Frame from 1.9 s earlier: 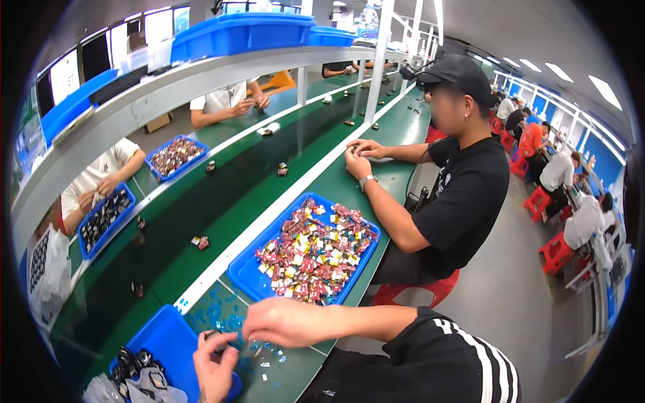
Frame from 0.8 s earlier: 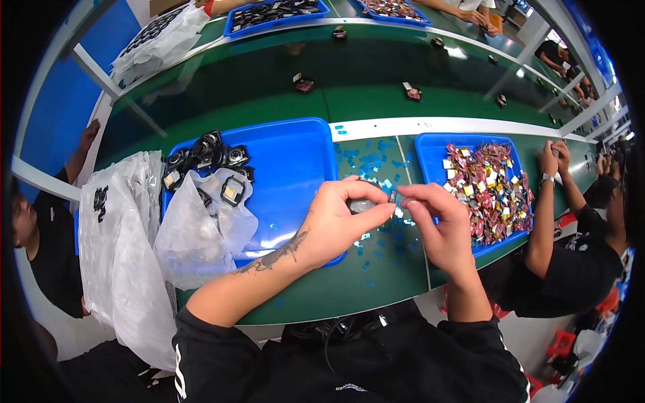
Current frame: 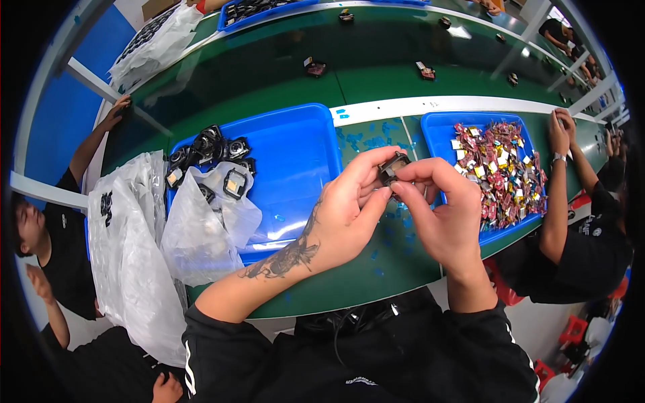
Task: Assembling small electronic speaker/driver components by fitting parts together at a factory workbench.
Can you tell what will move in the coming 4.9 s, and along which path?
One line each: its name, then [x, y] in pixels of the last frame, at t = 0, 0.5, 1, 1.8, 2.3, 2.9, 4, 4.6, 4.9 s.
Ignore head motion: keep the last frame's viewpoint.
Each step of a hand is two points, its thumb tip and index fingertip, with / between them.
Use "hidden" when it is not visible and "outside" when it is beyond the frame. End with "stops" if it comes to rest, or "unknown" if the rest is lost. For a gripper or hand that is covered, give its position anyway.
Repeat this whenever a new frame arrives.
black square plastic housing: [394, 168] [395, 170] [392, 177] [390, 191] [394, 181] [416, 159] [348, 114] [378, 78] [378, 78]
red circuit board with battery: [397, 194] [390, 208] [399, 206] [395, 201] [391, 189] [403, 173] hidden [371, 77] [371, 77]
black square plastic housing: [235, 183] [235, 183] [235, 183] [235, 183] [235, 183] [235, 183] hidden [356, 170] [330, 142]
left hand: [387, 193]/[392, 148] [390, 196]/[396, 153] [391, 197]/[397, 153] [396, 207]/[406, 197] [393, 201]/[404, 166] [396, 182]/[397, 143] [300, 115]/[286, 110] [354, 166]/[359, 149] [332, 133]/[335, 127]
right hand: [400, 188]/[401, 177] [398, 188]/[397, 175] [404, 182]/[422, 169] [419, 199]/[419, 187] [406, 193]/[421, 167] [410, 178]/[417, 151] [340, 112]/[333, 121] [414, 113]/[400, 111] [485, 141]/[487, 134]

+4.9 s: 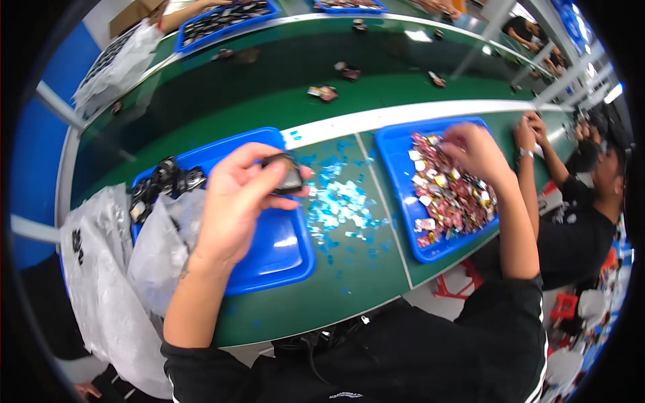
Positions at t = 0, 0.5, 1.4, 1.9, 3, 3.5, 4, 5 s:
black square plastic housing: [284, 174] [288, 194] [338, 218] [327, 208] [334, 207] [348, 192] [349, 196] [321, 201]
red circuit board with battery: hidden hidden [350, 240] [356, 238] [378, 235] [355, 229] [354, 234] [332, 241]
left hand: [286, 163]/[290, 155] [367, 200]/[364, 182] [345, 230]/[348, 220] [349, 235]/[348, 225] [344, 223]/[350, 209] [338, 215]/[338, 171] [342, 220]/[343, 177] [336, 214]/[362, 194]

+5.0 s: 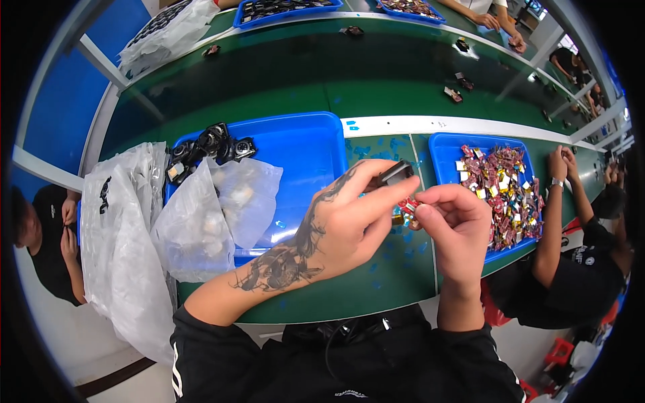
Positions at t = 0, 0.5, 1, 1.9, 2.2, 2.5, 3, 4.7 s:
black square plastic housing: [395, 174] [395, 200] [406, 182] [394, 89] [480, 102] stops
red circuit board with battery: [406, 210] [401, 207] [405, 197] [387, 85] [476, 98] stops
black square plastic housing: hidden hidden hidden hidden [256, 139] [312, 128] [362, 169] [389, 219]
red circuit board with battery: hidden hidden hidden hidden hidden hidden [449, 208] [407, 220]
left hand: [386, 201]/[415, 185] [395, 222]/[402, 214] [398, 210]/[410, 178] [246, 149]/[251, 136] [258, 147]/[255, 126] [292, 118]/[321, 113] [389, 214]/[398, 175] [389, 231]/[396, 223]
right hand: [416, 212]/[419, 197] [415, 218]/[423, 200] [411, 206]/[430, 189] [389, 99]/[399, 87] [440, 101]/[442, 98] [473, 201]/[475, 192] [455, 205]/[451, 204] [412, 199]/[404, 202]

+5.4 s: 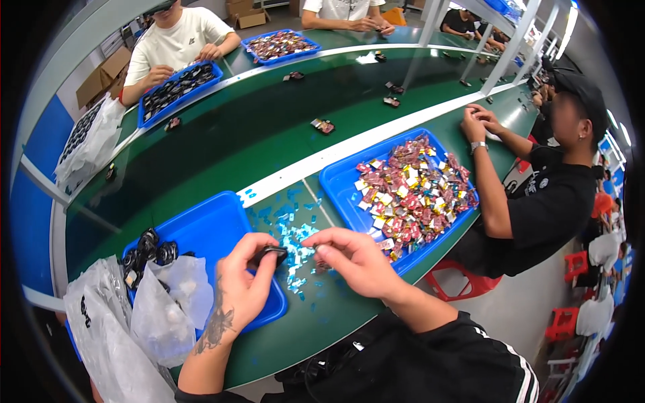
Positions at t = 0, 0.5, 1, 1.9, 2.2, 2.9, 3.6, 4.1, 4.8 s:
black square plastic housing: [270, 255] [274, 267] [280, 238] [295, 238] [304, 246] [289, 245] [293, 261] [302, 243] [306, 252]
red circuit board with battery: [319, 258] [299, 285] [312, 258] [301, 267] [306, 273] [310, 273] [317, 255] [306, 249] [325, 249]
left hand: [271, 257]/[267, 241] [280, 271]/[278, 255] [270, 237]/[273, 223] [292, 261]/[292, 226] [292, 266]/[295, 231] [293, 269]/[300, 248] [304, 272]/[306, 262] [307, 268]/[305, 247] [300, 262]/[303, 247]
right hand: [319, 252]/[306, 248] [300, 280]/[291, 273] [314, 258]/[305, 246] [301, 250]/[299, 246] [307, 248]/[322, 232] [321, 259]/[319, 248] [326, 253]/[326, 253] [321, 257]/[326, 232] [340, 256]/[351, 235]

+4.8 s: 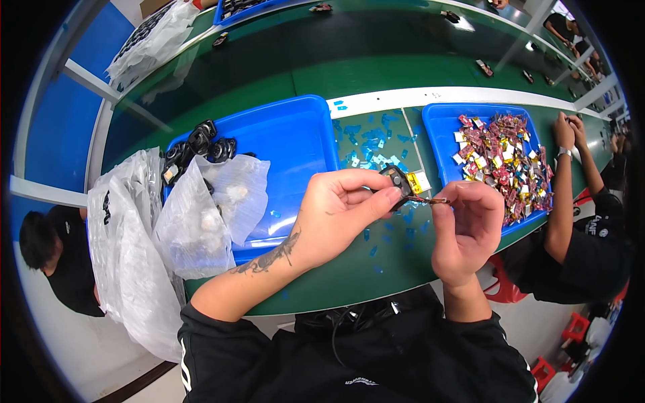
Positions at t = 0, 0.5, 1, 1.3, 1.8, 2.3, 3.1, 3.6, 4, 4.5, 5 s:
black square plastic housing: [397, 187] [390, 192] [379, 166] [386, 170] [383, 170] [395, 173] [394, 168] [358, 176] [371, 181] [382, 187] [387, 184]
red circuit board with battery: [421, 191] [408, 197] [386, 195] [388, 201] [379, 206] [390, 212] [394, 206] [373, 197] [383, 213] [387, 214] [391, 193]
left hand: [389, 196]/[394, 180] [391, 203]/[395, 191] [373, 180]/[377, 133] [378, 188]/[382, 140] [384, 192]/[386, 147] [382, 196]/[389, 150] [383, 179]/[386, 143] [374, 174]/[363, 132] [388, 202]/[410, 176] [391, 217]/[409, 185] [389, 212]/[407, 177]
right hand: [434, 206]/[458, 185] [409, 204]/[415, 183] [414, 191]/[409, 177] [407, 186]/[407, 172] [398, 182]/[401, 175] [399, 188]/[408, 177] [404, 171]/[415, 120] [409, 200]/[418, 184] [432, 186]/[436, 169] [427, 207]/[424, 193] [414, 202]/[428, 171]

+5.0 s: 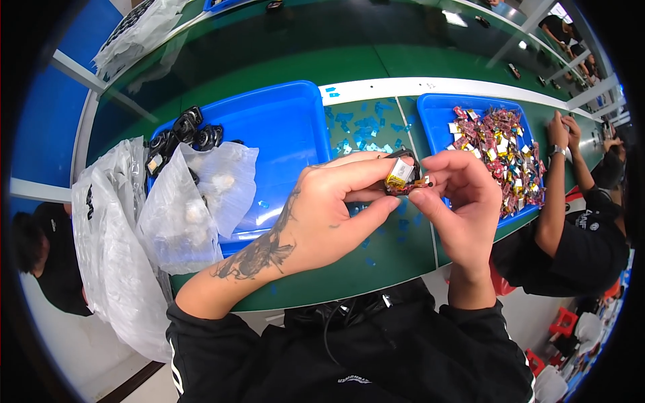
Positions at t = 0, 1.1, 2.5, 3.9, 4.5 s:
black square plastic housing: [403, 167] [304, 149] [349, 73] stops
red circuit board with battery: [405, 178] [301, 153] [339, 66] stops
translucent white plastic sheet: [197, 205] [197, 205] [171, 218] [104, 141] [88, 187]
black square plastic housing: hidden hidden [218, 140] [261, 114] [261, 114]
black square plastic housing: hidden hidden [224, 156] [262, 136] [260, 137]
left hand: [385, 203]/[405, 165] [362, 160]/[356, 100] [225, 229]/[219, 210] [52, 157]/[52, 143] [85, 248]/[72, 230]
right hand: [410, 192]/[426, 161] [393, 145]/[394, 107] [231, 150]/[225, 137] [297, 148]/[277, 146] [299, 155]/[286, 157]

